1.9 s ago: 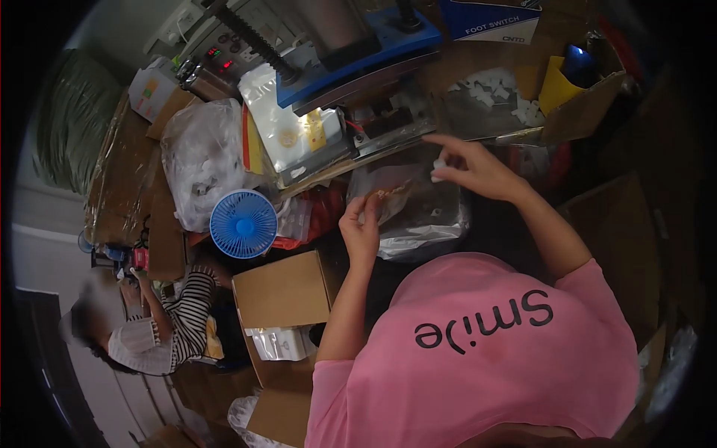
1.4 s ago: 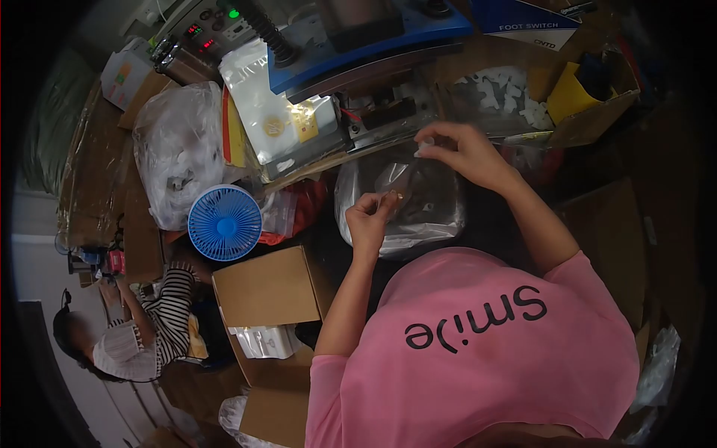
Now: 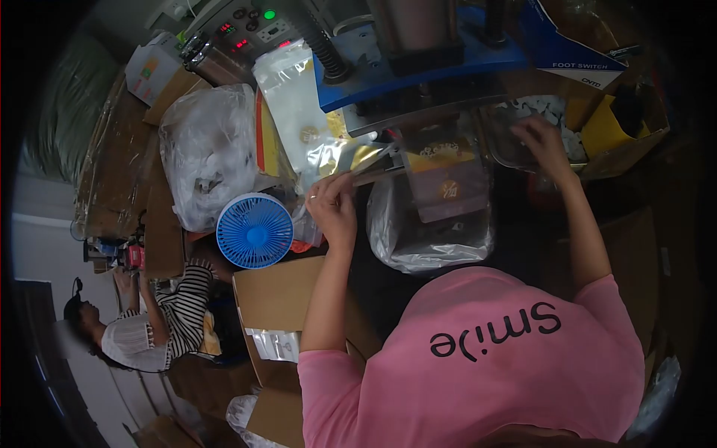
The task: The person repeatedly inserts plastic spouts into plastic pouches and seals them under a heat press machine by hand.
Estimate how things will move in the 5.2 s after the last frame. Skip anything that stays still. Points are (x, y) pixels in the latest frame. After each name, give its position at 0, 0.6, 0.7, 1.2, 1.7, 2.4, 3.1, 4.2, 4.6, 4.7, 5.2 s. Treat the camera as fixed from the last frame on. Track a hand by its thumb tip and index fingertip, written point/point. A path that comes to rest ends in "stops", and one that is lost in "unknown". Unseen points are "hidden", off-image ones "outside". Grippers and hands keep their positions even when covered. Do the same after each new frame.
clear pouch with gold print: (327, 137) (443, 210) (443, 206) (450, 179) (441, 166) hidden hidden hidden hidden hidden hidden
clear pouch with gold print: hidden (312, 114) (312, 114) (312, 114) (326, 143) (445, 189) (441, 167) hidden hidden hidden hidden
clear pouch with gold print: hidden hidden hidden hidden hidden (313, 111) (333, 137) (451, 199) (449, 208) (447, 207) (448, 184)
white plastic spout: (516, 128) (451, 181) (450, 178) (431, 128) hidden hidden hidden hidden hidden hidden hidden
white plastic spout: hidden hidden hidden hidden (514, 126) (432, 136) hidden hidden hidden hidden hidden
white plastic spout: hidden hidden hidden hidden hidden hidden (530, 121) (452, 163) (452, 169) (451, 170) (432, 124)
left hand: (346, 185)/(348, 176) (435, 212)/(433, 215) (435, 208)/(434, 212) (423, 150)/(428, 156) (343, 186)/(341, 180) (431, 178)/(435, 186) (364, 184)/(348, 161) (437, 197)/(439, 196) (437, 206)/(437, 206) (437, 205)/(439, 206) (431, 159)/(434, 169)
right hand: (518, 135)/(515, 128) (448, 189)/(453, 174) (447, 185)/(451, 169) (539, 137)/(546, 130) (513, 134)/(512, 125) (485, 138)/(486, 122) (529, 123)/(529, 119) (460, 166)/(447, 156) (459, 171)/(451, 159) (458, 173)/(450, 159) (519, 120)/(516, 110)

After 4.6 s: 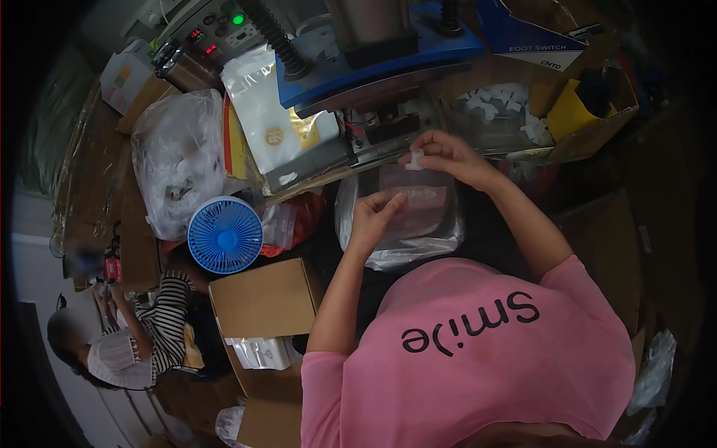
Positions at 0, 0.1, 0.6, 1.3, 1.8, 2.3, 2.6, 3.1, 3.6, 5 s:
clear pouch with gold print: (413, 197) (412, 196) (412, 175) (398, 164) hidden hidden hidden hidden hidden hidden
clear pouch with gold print: (274, 114) (274, 114) (274, 114) (272, 146) (404, 202) (411, 175) (404, 171) (400, 180) hidden hidden
clear pouch with gold print: hidden hidden hidden hidden (271, 109) (271, 109) (271, 109) (279, 131) (407, 203) (401, 183)
white plastic spout: (414, 159) (413, 160) (394, 118) hidden hidden hidden hidden hidden hidden hidden
white plastic spout: hidden hidden hidden hidden (426, 167) (391, 122) hidden hidden hidden hidden
left hand: (402, 198)/(404, 199) (403, 197)/(405, 198) (394, 152)/(398, 161) (324, 186)/(310, 169) (398, 205)/(398, 202) (389, 158)/(392, 166) (380, 145)/(387, 157) (319, 184)/(304, 164) (392, 207)/(391, 203) (317, 177)/(300, 154)
right hand: (422, 160)/(413, 150) (421, 162)/(412, 150) (481, 108)/(477, 99) (499, 108)/(494, 102) (434, 165)/(424, 155) (459, 132)/(456, 115) (485, 113)/(479, 97) (483, 108)/(480, 100) (423, 178)/(415, 169) (492, 115)/(487, 103)

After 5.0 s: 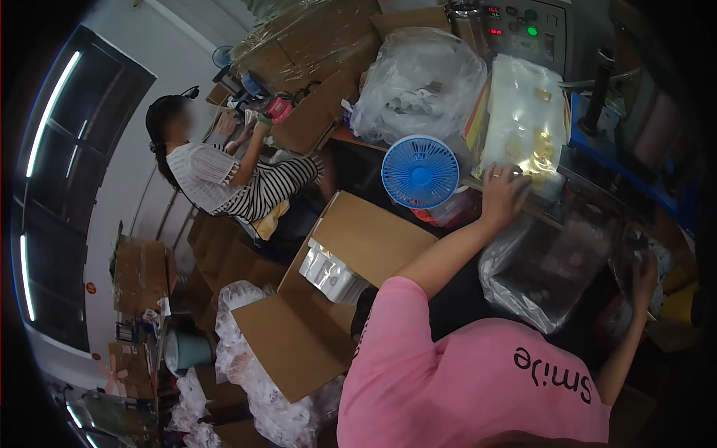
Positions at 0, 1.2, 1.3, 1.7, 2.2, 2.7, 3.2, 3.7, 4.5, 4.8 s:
clear pouch with gold print: (523, 134) (556, 214) (566, 234) (564, 270) (583, 254) (578, 249) hidden hidden hidden hidden
clear pouch with gold print: hidden hidden hidden (536, 144) (536, 144) (531, 160) (565, 269) (582, 250) (578, 245) hidden
clear pouch with gold print: hidden hidden hidden hidden hidden hidden (539, 130) (539, 130) (542, 157) (574, 255)
white plastic spout: hidden (640, 257) (629, 252) (589, 254) (598, 208) hidden hidden hidden hidden hidden
white plastic spout: hidden hidden hidden hidden hidden (634, 263) (583, 260) (596, 205) hidden hidden
white plastic spout: hidden hidden hidden hidden hidden hidden hidden hidden (630, 257) (609, 253)
left hand: (523, 199)/(525, 173) (544, 222)/(544, 222) (553, 243)/(551, 243) (554, 271)/(553, 270) (583, 230)/(579, 240) (520, 206)/(521, 194) (551, 272)/(548, 271) (584, 225)/(579, 236) (522, 196)/(525, 193) (550, 262)/(547, 261)
right hand: (641, 263)/(644, 252) (635, 261)/(641, 254) (626, 260)/(632, 249) (590, 260)/(592, 247) (632, 270)/(638, 263) (633, 265)/(634, 260) (585, 263)/(586, 252) (630, 261)/(635, 249) (629, 259)/(631, 252) (611, 259)/(613, 251)

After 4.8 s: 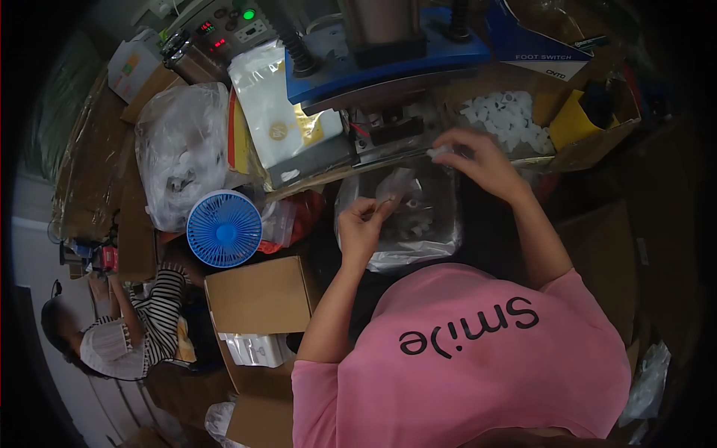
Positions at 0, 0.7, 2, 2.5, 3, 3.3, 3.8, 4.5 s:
clear pouch with gold print: (394, 190) (412, 168) hidden hidden hidden hidden hidden hidden
clear pouch with gold print: (279, 110) (279, 110) (405, 203) (409, 169) (401, 176) (401, 176) hidden hidden
clear pouch with gold print: hidden hidden (277, 107) (277, 107) (279, 129) (269, 127) (411, 215) (411, 172)
white plastic spout: (438, 152) (396, 119) hidden hidden hidden hidden hidden hidden
white plastic spout: hidden hidden (413, 183) (392, 120) hidden hidden hidden hidden
white plastic spout: hidden hidden hidden hidden hidden hidden (418, 194) (393, 118)
left hand: (388, 207)/(386, 208) (393, 147)/(397, 155) (399, 214)/(397, 217) (386, 146)/(391, 155) (332, 174)/(313, 150) (308, 177)/(305, 165) (402, 218)/(398, 214) (395, 153)/(397, 164)
right hand: (444, 157)/(441, 147) (501, 140)/(504, 124) (418, 189)/(415, 177) (474, 122)/(472, 104) (469, 123)/(464, 108) (481, 114)/(478, 100) (431, 190)/(420, 177) (490, 141)/(490, 123)

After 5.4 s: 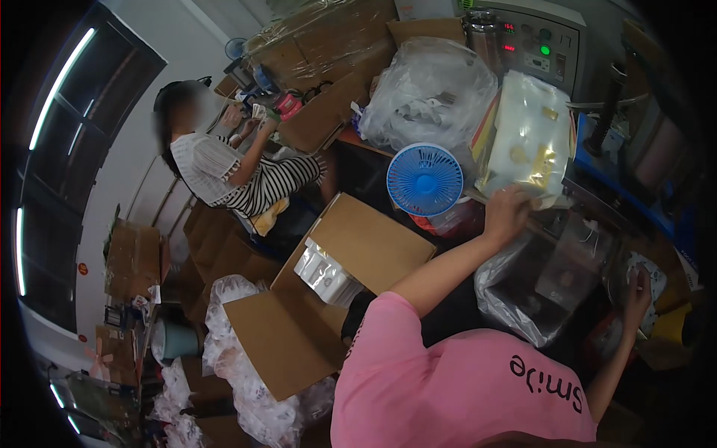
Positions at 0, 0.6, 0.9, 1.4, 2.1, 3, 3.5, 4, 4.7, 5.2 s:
clear pouch with gold print: (529, 155) (561, 286) (575, 268) (578, 257) hidden hidden hidden hidden hidden hidden
clear pouch with gold print: hidden (543, 143) (543, 143) (535, 140) (562, 278) (571, 263) (571, 263) hidden hidden hidden
clear pouch with gold print: hidden hidden hidden hidden (555, 150) (534, 142) (540, 231) (558, 284) (574, 263) (574, 263)
white plastic spout: hidden (586, 265) (595, 224) hidden hidden hidden hidden hidden hidden hidden
white plastic spout: hidden hidden hidden hidden hidden hidden (635, 281) (583, 266) hidden hidden
left hand: (527, 211)/(530, 201) (555, 280)/(550, 285) (579, 244)/(573, 254) (542, 200)/(540, 170) (549, 283)/(548, 278) (554, 190)/(545, 162) (536, 240)/(539, 235) (553, 282)/(547, 287) (560, 196)/(556, 185) (522, 209)/(525, 198)
right hand: (635, 274)/(636, 265) (589, 275)/(594, 258) (635, 288)/(643, 279) (623, 285)/(625, 272) (586, 283)/(590, 277) (624, 289)/(628, 281) (629, 280)/(632, 273) (586, 276)/(592, 260) (620, 285)/(623, 277) (625, 287)/(627, 275)

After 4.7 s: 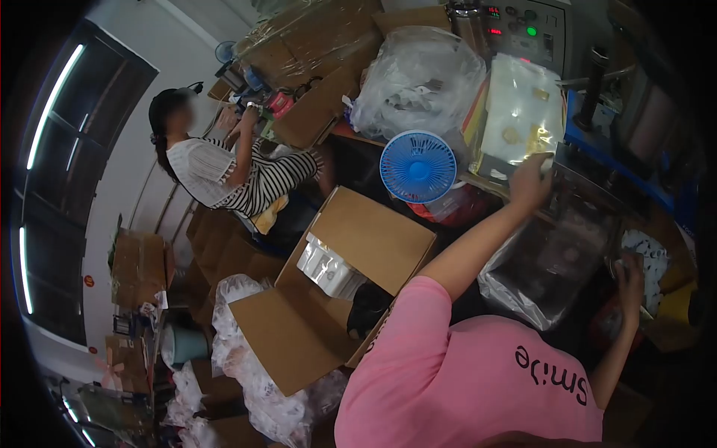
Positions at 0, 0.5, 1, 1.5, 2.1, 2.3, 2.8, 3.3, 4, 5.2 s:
clear pouch with gold print: (523, 115) (519, 127) (559, 270) (565, 276) (583, 239) (583, 239) hidden hidden hidden hidden
clear pouch with gold print: hidden hidden (524, 118) (524, 118) (524, 118) (522, 122) (555, 239) (571, 249) (577, 238) hidden
clear pouch with gold print: hidden hidden hidden hidden hidden hidden (534, 124) (534, 124) (533, 165) (582, 243)
white plastic spout: hidden hidden (615, 258) (587, 241) hidden hidden hidden hidden hidden hidden
white plastic spout: hidden hidden hidden hidden hidden (632, 257) (605, 248) (590, 206) hidden hidden
white plastic spout: hidden hidden hidden hidden hidden hidden hidden hidden (632, 252) (591, 199)
left hand: (556, 176)/(550, 165) (517, 190)/(519, 179) (554, 260)/(549, 256) (558, 263)/(554, 269) (564, 195)/(559, 192) (535, 194)/(530, 160) (542, 243)/(541, 241) (572, 230)/(565, 238) (519, 206)/(522, 182) (578, 217)/(575, 220)
right hand: (623, 264)/(625, 256) (628, 266)/(629, 254) (618, 262)/(618, 248) (593, 257)/(596, 240) (627, 265)/(629, 253) (629, 263)/(632, 253) (604, 255)/(607, 247) (623, 246)/(630, 235) (630, 255)/(633, 245) (630, 264)/(636, 256)

